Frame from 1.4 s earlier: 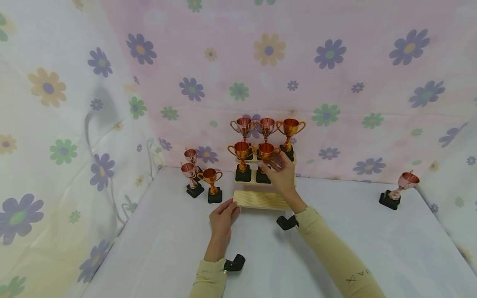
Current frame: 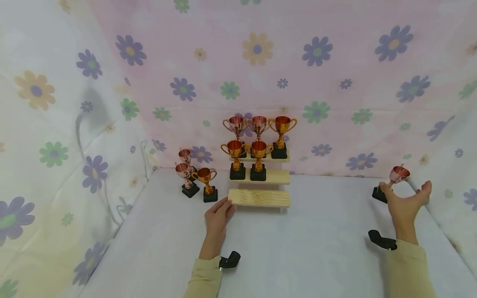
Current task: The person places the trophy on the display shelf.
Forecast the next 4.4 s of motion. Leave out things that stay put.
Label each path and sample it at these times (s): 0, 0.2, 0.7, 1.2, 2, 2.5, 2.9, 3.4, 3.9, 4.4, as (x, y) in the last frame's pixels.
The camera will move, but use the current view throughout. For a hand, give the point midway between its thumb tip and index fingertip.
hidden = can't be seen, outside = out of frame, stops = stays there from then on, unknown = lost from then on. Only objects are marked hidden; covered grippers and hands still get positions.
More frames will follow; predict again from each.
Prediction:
rose-gold trophy with black base: (391, 183) (391, 183) (387, 184) (351, 183) (310, 174) (282, 169) (276, 167) (276, 165) (281, 161) (280, 161)
right hand: (402, 182) (396, 180) (383, 175) (350, 174) (313, 165) (283, 161) (274, 157) (274, 154) (278, 149) (287, 152)

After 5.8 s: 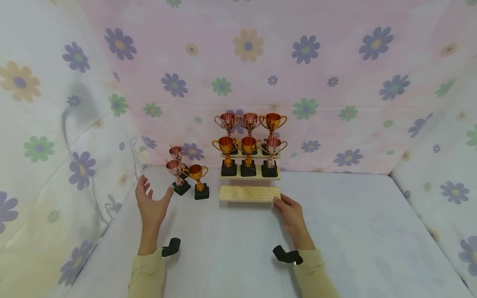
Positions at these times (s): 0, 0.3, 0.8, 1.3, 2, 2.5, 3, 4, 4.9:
rose-gold trophy with black base: (177, 177) (177, 177) (178, 177) (178, 177) (169, 183) (170, 187) (192, 192) (252, 182) (268, 181)
left hand: (152, 181) (156, 171) (168, 168) (171, 167) (160, 173) (156, 175) (185, 181) (246, 171) (264, 168)

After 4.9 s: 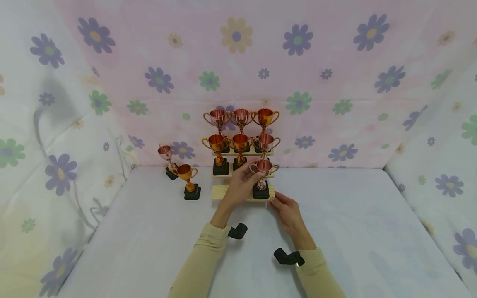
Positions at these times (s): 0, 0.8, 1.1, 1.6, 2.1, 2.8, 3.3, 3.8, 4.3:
gold trophy with black base: (189, 182) (189, 182) (189, 182) (189, 182) (189, 182) (189, 182) (191, 185) (195, 187) (201, 182)
left hand: (256, 166) (259, 165) (259, 165) (236, 185) (183, 203) (170, 177) (179, 176) (180, 176) (187, 173)

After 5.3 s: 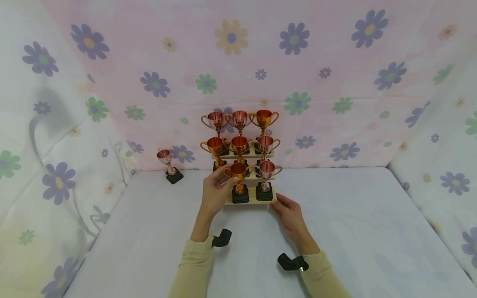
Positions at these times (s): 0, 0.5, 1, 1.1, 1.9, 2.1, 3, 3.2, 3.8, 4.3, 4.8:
rose-gold trophy with black base: (169, 166) (169, 166) (169, 166) (169, 166) (169, 166) (169, 166) (169, 168) (170, 168) (176, 173) (181, 180) (194, 184)
left hand: (231, 172) (235, 171) (229, 176) (221, 179) (146, 168) (150, 166) (159, 159) (162, 159) (167, 162) (174, 171) (184, 176)

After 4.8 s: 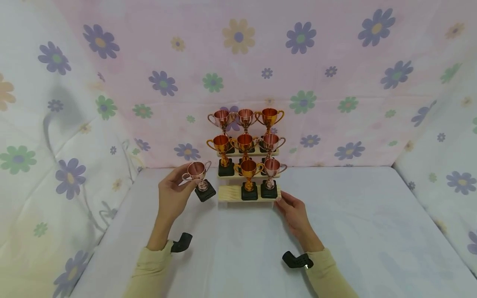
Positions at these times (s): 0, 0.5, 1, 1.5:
rose-gold trophy with black base: (201, 181) (222, 183) (226, 180) (228, 181)
left hand: (191, 173) (213, 174) (218, 172) (219, 172)

